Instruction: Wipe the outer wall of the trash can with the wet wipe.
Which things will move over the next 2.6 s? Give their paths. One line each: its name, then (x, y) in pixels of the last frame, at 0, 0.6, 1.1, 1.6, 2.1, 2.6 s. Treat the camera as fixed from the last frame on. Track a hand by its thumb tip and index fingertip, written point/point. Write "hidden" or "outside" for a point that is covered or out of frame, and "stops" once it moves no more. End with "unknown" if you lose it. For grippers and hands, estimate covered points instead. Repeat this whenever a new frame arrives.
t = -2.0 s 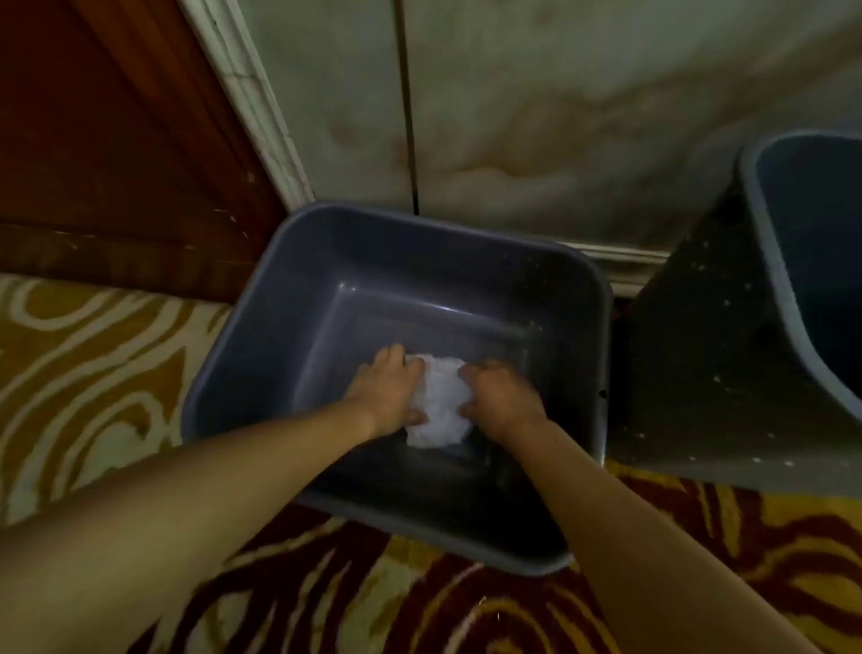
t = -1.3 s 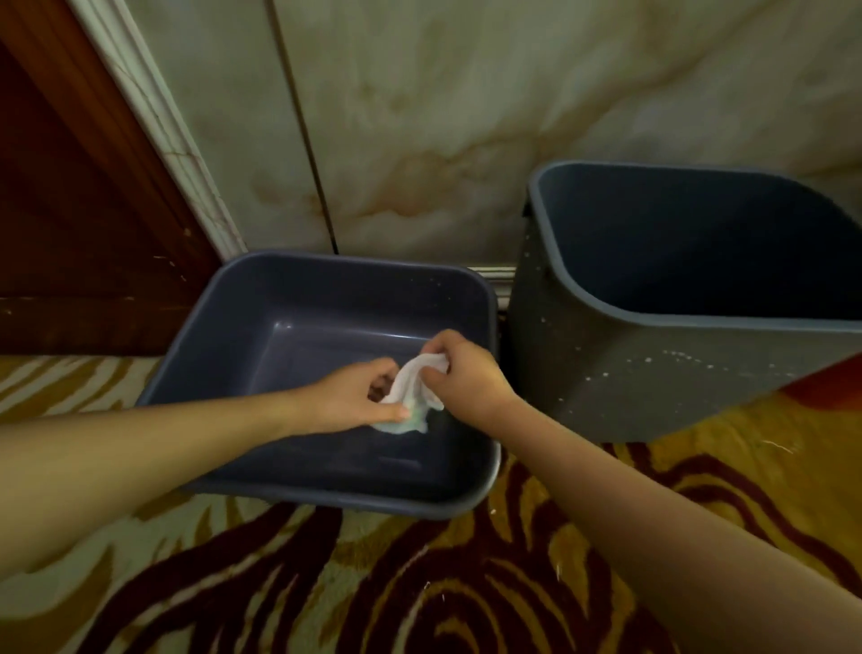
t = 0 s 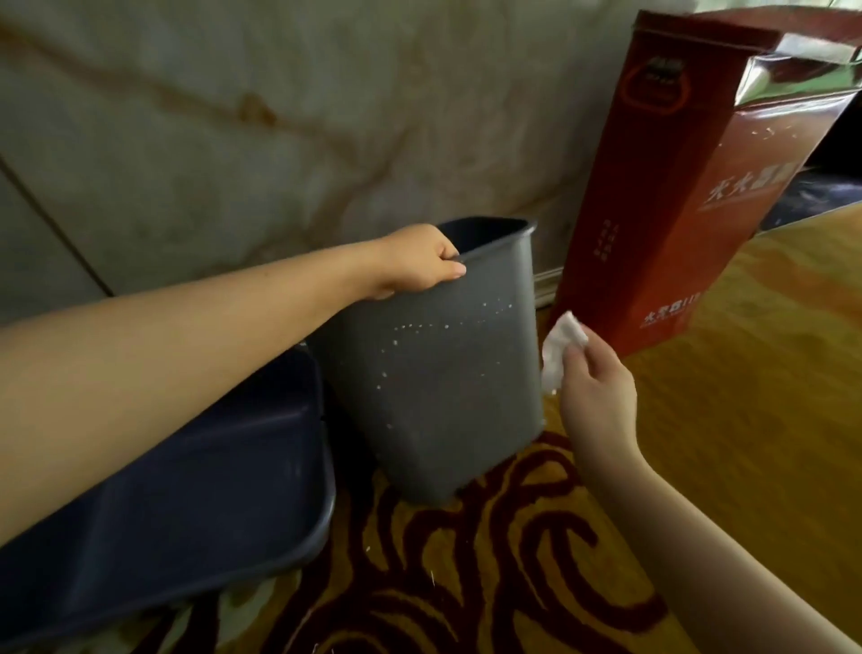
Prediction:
white wet wipe: (559, 351) (484, 260) (554, 366) (450, 320) (511, 408) (470, 361)
gray plastic trash can: (438, 357) (463, 378) (458, 372) (444, 369) (451, 365) (455, 373)
left hand: (462, 270)/(449, 284) (454, 269)/(468, 283) (448, 274)/(447, 274) (443, 268)/(452, 279) (433, 265)/(444, 275) (473, 264)/(477, 277)
right hand: (574, 336)/(577, 310) (466, 273)/(488, 221) (549, 366)/(569, 341) (422, 334)/(436, 289) (484, 424)/(501, 383) (440, 371)/(470, 325)

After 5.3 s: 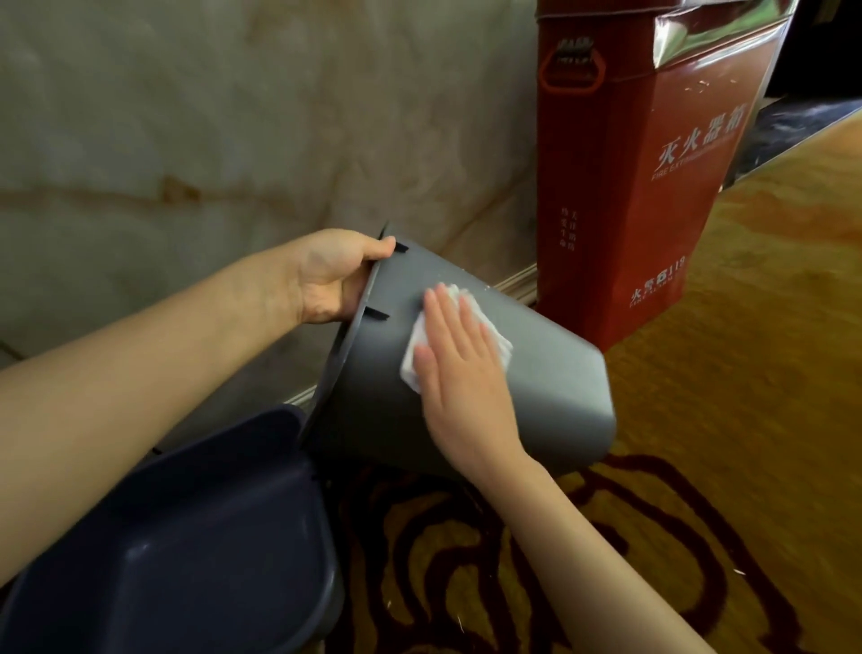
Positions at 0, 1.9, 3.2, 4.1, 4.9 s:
white wet wipe: (454, 340) (443, 327) (491, 400) (441, 330) (459, 407)
gray plastic trash can: (455, 371) (440, 386) (412, 437) (443, 395) (426, 393)
left hand: (395, 243)/(418, 265) (387, 247)/(391, 260) (375, 297)/(397, 327) (388, 325)/(416, 332) (355, 342)/(381, 359)
right hand: (422, 331)/(429, 277) (416, 326)/(428, 271) (484, 396)/(481, 371) (412, 324)/(423, 287) (427, 405)/(440, 359)

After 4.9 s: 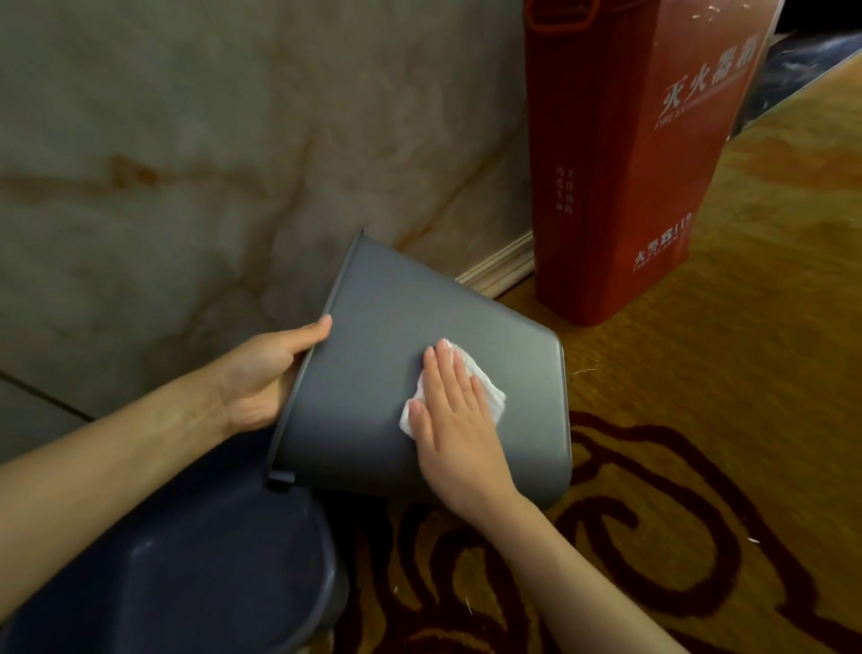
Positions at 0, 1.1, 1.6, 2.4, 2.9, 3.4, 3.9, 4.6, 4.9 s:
white wet wipe: (453, 391) (578, 393) (564, 380) (401, 321) (422, 243) (544, 308) (512, 319) (517, 292) (590, 329)
gray plastic trash can: (418, 378) (455, 344) (456, 343) (457, 359) (458, 369) (459, 379) (467, 355) (464, 344) (468, 344)
left hand: (337, 328)/(366, 345) (411, 219)/(435, 228) (414, 208)/(435, 218) (409, 211)/(418, 222) (405, 239)/(444, 261) (371, 203)/(408, 246) (411, 218)/(431, 226) (386, 224)/(417, 245) (406, 221)/(431, 246)
right hand: (418, 391)/(430, 341) (502, 359)/(536, 309) (552, 397)/(566, 378) (395, 347)/(399, 312) (431, 250)/(423, 229) (559, 305)/(534, 309) (511, 324)/(505, 279) (527, 293)/(521, 286) (591, 325)/(590, 301)

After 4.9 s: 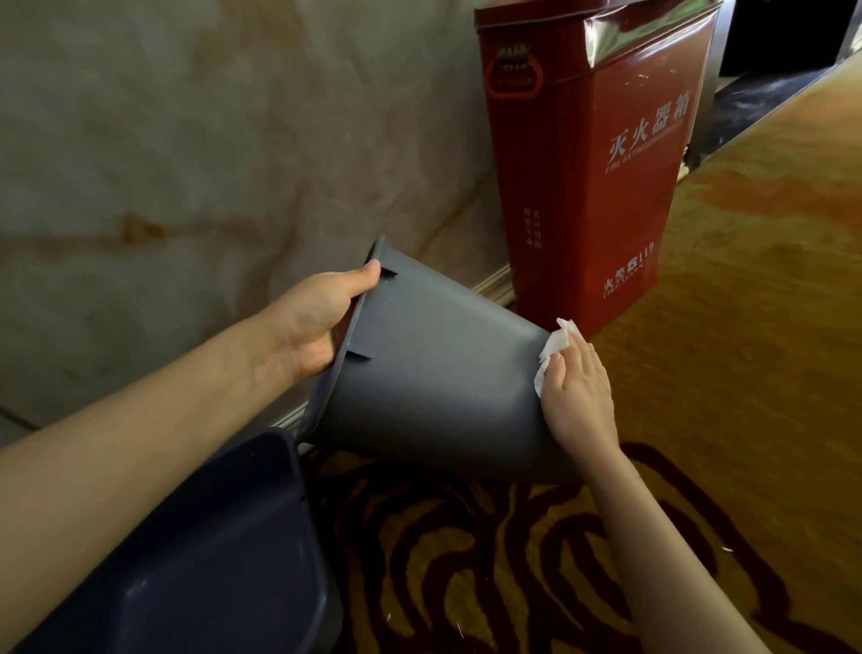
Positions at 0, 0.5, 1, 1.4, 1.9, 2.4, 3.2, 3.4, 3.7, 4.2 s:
white wet wipe: (556, 353) (391, 340) (399, 375) (377, 368) (377, 368) (501, 359) (415, 350) (518, 376) (580, 443) (485, 469)
gray plastic trash can: (442, 371) (449, 375) (447, 378) (445, 377) (455, 377) (447, 377) (453, 411) (437, 404) (427, 391) (435, 396)
left hand: (383, 266)/(406, 286) (370, 276)/(416, 299) (366, 276)/(400, 293) (358, 276)/(394, 302) (378, 271)/(417, 315) (380, 283)/(410, 296) (399, 279)/(427, 308) (387, 275)/(407, 297) (390, 273)/(394, 300) (384, 334)/(380, 325)
right hand: (556, 350)/(556, 328) (386, 344)/(376, 292) (395, 395)/(374, 344) (369, 382)/(346, 333) (365, 381)/(346, 338) (489, 359)/(508, 313) (400, 374)/(405, 307) (514, 385)/(506, 356) (568, 450)/(569, 444) (490, 434)/(486, 436)

